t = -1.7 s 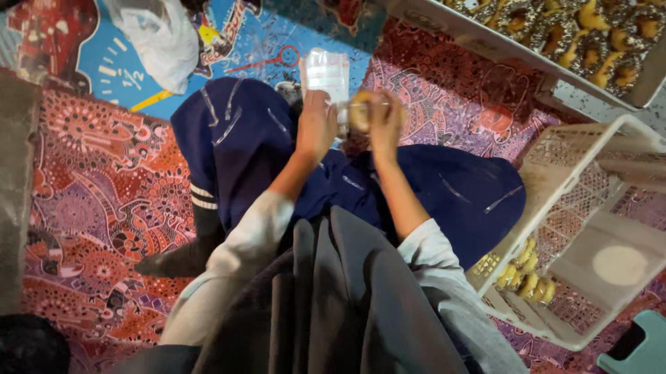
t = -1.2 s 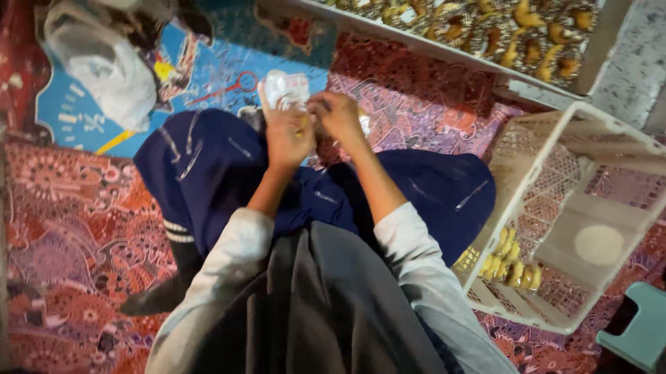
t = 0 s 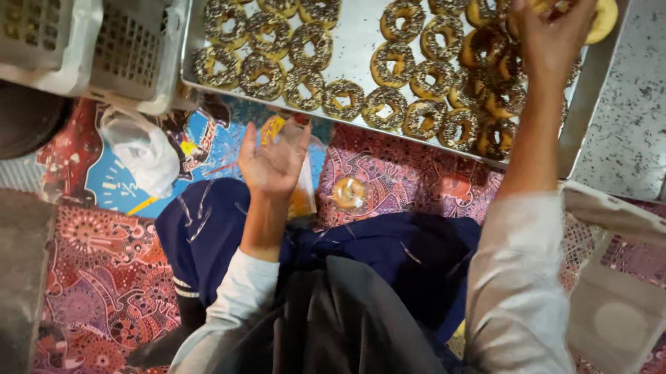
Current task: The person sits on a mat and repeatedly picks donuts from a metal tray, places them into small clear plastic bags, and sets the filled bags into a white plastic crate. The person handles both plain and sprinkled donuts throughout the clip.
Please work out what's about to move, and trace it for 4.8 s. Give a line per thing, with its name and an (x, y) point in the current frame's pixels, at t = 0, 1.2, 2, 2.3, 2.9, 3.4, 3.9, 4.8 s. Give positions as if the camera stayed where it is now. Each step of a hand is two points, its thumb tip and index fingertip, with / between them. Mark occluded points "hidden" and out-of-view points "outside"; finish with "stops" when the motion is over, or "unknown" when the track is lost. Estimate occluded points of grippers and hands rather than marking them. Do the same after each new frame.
bagged donut: (350, 193) (350, 193) (350, 193) (350, 193) (350, 193) (350, 193) (358, 195) (569, 324)
sprinkled donut: (557, 8) (228, 227) (171, 306) (198, 289) (188, 273) (306, 227) (348, 199) (588, 337)
clear bag with yellow logo: (277, 135) (224, 220) (171, 304) (191, 282) (188, 271) (306, 227) (348, 199) (586, 335)
left hand: (247, 125)/(273, 120) (268, 268)/(224, 239) (187, 285)/(192, 275) (170, 296)/(171, 282) (168, 281)/(176, 283) (285, 223)/(281, 224) (336, 199)/(337, 197) (286, 188)/(279, 172)
right hand: (509, 17)/outside (261, 226)/(268, 188) (190, 271)/(172, 257) (224, 267)/(220, 244) (215, 254)/(216, 256) (319, 214)/(330, 199) (350, 192)/(380, 174) (570, 330)/(604, 341)

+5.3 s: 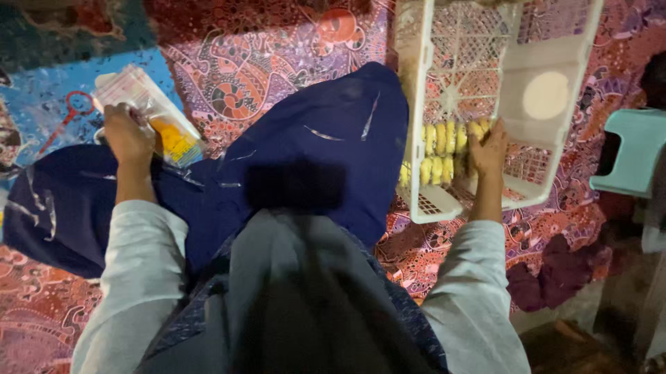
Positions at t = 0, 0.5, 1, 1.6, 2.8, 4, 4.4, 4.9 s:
bagged donut: (475, 133) (474, 151) (474, 151) (474, 151) hidden hidden hidden hidden
sprinkled donut: (485, 131) (485, 150) (485, 150) (485, 150) hidden hidden hidden hidden
stack of clear plastic bags: (151, 116) (134, 107) stops
clear bag with yellow logo: (485, 131) (485, 150) (485, 150) (485, 150) hidden hidden hidden hidden
clear bag with yellow logo: hidden hidden (168, 154) (143, 138) (128, 46) outside outside outside
left hand: (135, 115)/(133, 114) (186, 119)/(187, 108) (155, 134)/(153, 129) (139, 115)/(133, 109) (108, 59)/(81, 37) (63, 100)/outside outside outside
right hand: (467, 130)/(502, 114) (305, 89)/(310, 85) (169, 130)/(163, 117) (140, 131)/(100, 100) (142, 39)/outside (68, 76)/outside outside outside

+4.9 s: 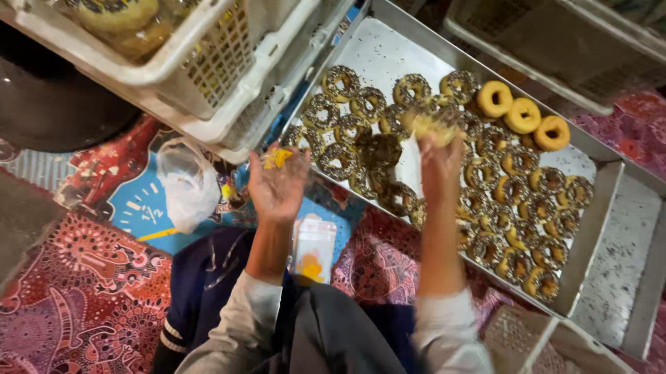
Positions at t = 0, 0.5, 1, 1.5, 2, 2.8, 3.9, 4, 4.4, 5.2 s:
sprinkled donut: (434, 121) (326, 217) (237, 339) (238, 341) (231, 336) (326, 278) hidden hidden (357, 289) (357, 289)
sprinkled donut: (494, 99) (494, 99) hidden hidden hidden hidden hidden hidden hidden (302, 246)
clear bag with yellow logo: (278, 164) (324, 200) (244, 319) (241, 327) (234, 325) (327, 276) hidden hidden (357, 289) (357, 289)
clear bag with yellow logo: hidden hidden hidden hidden hidden hidden (329, 245) (312, 250) (265, 224) (275, 227)
left hand: (250, 150)/(274, 144) (327, 249)/(332, 213) (218, 322)/(223, 317) (220, 327)/(222, 318) (189, 320)/(213, 307) (307, 286)/(302, 282) (322, 279)/(319, 268) (305, 252)/(292, 236) (240, 214)/(253, 216) (251, 222)/(276, 199)
right hand: (431, 131)/(454, 119) (318, 233)/(341, 205) (246, 323)/(248, 311) (243, 295)/(240, 281) (247, 323)/(241, 309) (329, 277)/(336, 266) (330, 274)/(337, 252) (317, 283)/(318, 263) (459, 115)/(475, 117) (302, 267)/(321, 239)

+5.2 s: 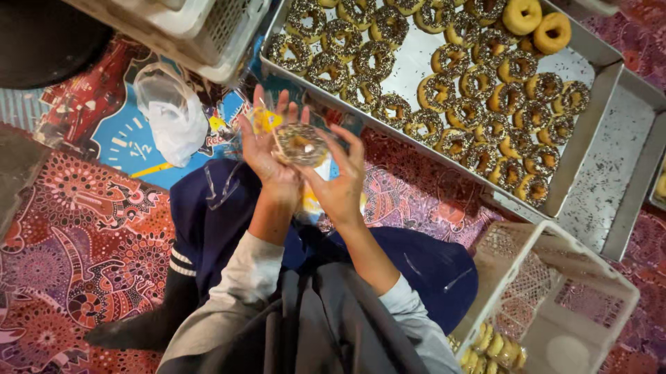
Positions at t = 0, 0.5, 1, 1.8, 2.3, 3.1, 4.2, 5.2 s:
sprinkled donut: (300, 144) (270, 171) (241, 252) (233, 215) (249, 241) (355, 200) hidden (356, 207)
sprinkled donut: (522, 15) (522, 15) hidden hidden hidden hidden hidden (405, 119)
clear bag with yellow logo: (270, 127) (268, 166) (240, 245) (238, 208) (248, 236) (355, 200) hidden (356, 207)
clear bag with yellow logo: hidden hidden hidden hidden hidden hidden (334, 156) (286, 126)
left hand: (242, 120)/(267, 95) (288, 213)/(275, 193) (221, 228)/(226, 223) (223, 221)/(209, 203) (220, 223)/(229, 225) (315, 188)/(313, 180) (327, 185)/(313, 160) (258, 119)/(281, 111)
right hand: (302, 164)/(320, 130) (287, 195)/(288, 163) (239, 241)/(237, 233) (248, 224)/(242, 212) (252, 216)/(247, 216) (363, 196)/(368, 189) (331, 191)/(331, 171) (430, 128)/(413, 116)

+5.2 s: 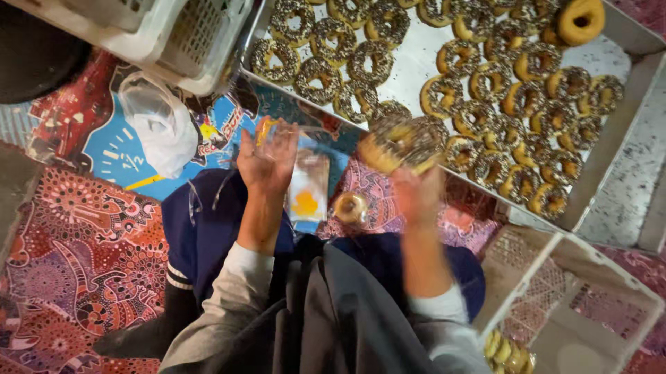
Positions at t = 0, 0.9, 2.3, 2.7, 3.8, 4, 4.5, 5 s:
sprinkled donut: hidden hidden hidden hidden (377, 244) (460, 300) hidden hidden
sprinkled donut: (350, 208) (350, 208) (350, 208) (350, 208) (388, 245) (473, 308) hidden hidden
sprinkled donut: (403, 145) (241, 253) (234, 282) (226, 266) (396, 241) (479, 304) hidden hidden
clear bag with yellow logo: hidden hidden hidden hidden (377, 244) (460, 300) hidden hidden
clear bag with yellow logo: (350, 208) (350, 208) (350, 208) (350, 208) (388, 245) (473, 308) hidden hidden
clear bag with yellow logo: (272, 138) (241, 250) (232, 277) (226, 266) (396, 241) (479, 304) hidden hidden
left hand: (240, 131)/(266, 122) (257, 283)/(257, 276) (193, 273)/(209, 263) (204, 274)/(206, 282) (389, 250)/(385, 234) (404, 275)/(404, 253) (308, 182)/(308, 176) (343, 245)/(347, 236)
right hand: (433, 152)/(415, 132) (268, 267)/(265, 237) (245, 269)/(238, 254) (253, 262)/(256, 262) (389, 252)/(402, 229) (489, 318)/(483, 300) (499, 321)/(510, 310) (360, 238)/(358, 228)

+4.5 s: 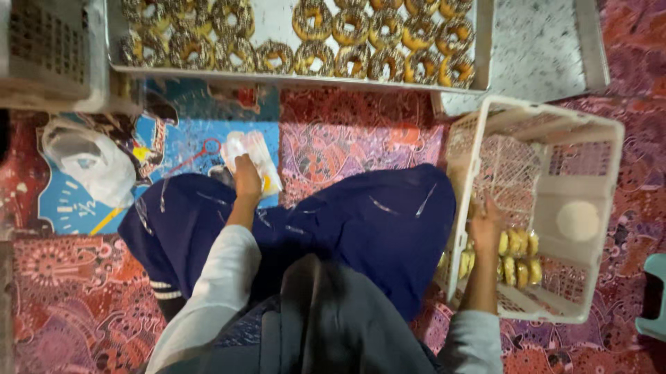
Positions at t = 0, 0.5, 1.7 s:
clear bag with yellow logo: hidden (286, 179) (208, 137)
left hand: (251, 156)/(250, 151) (276, 174)/(272, 161) (169, 127)/(188, 124)
right hand: (480, 201)/(486, 186) (288, 161)/(284, 156) outside

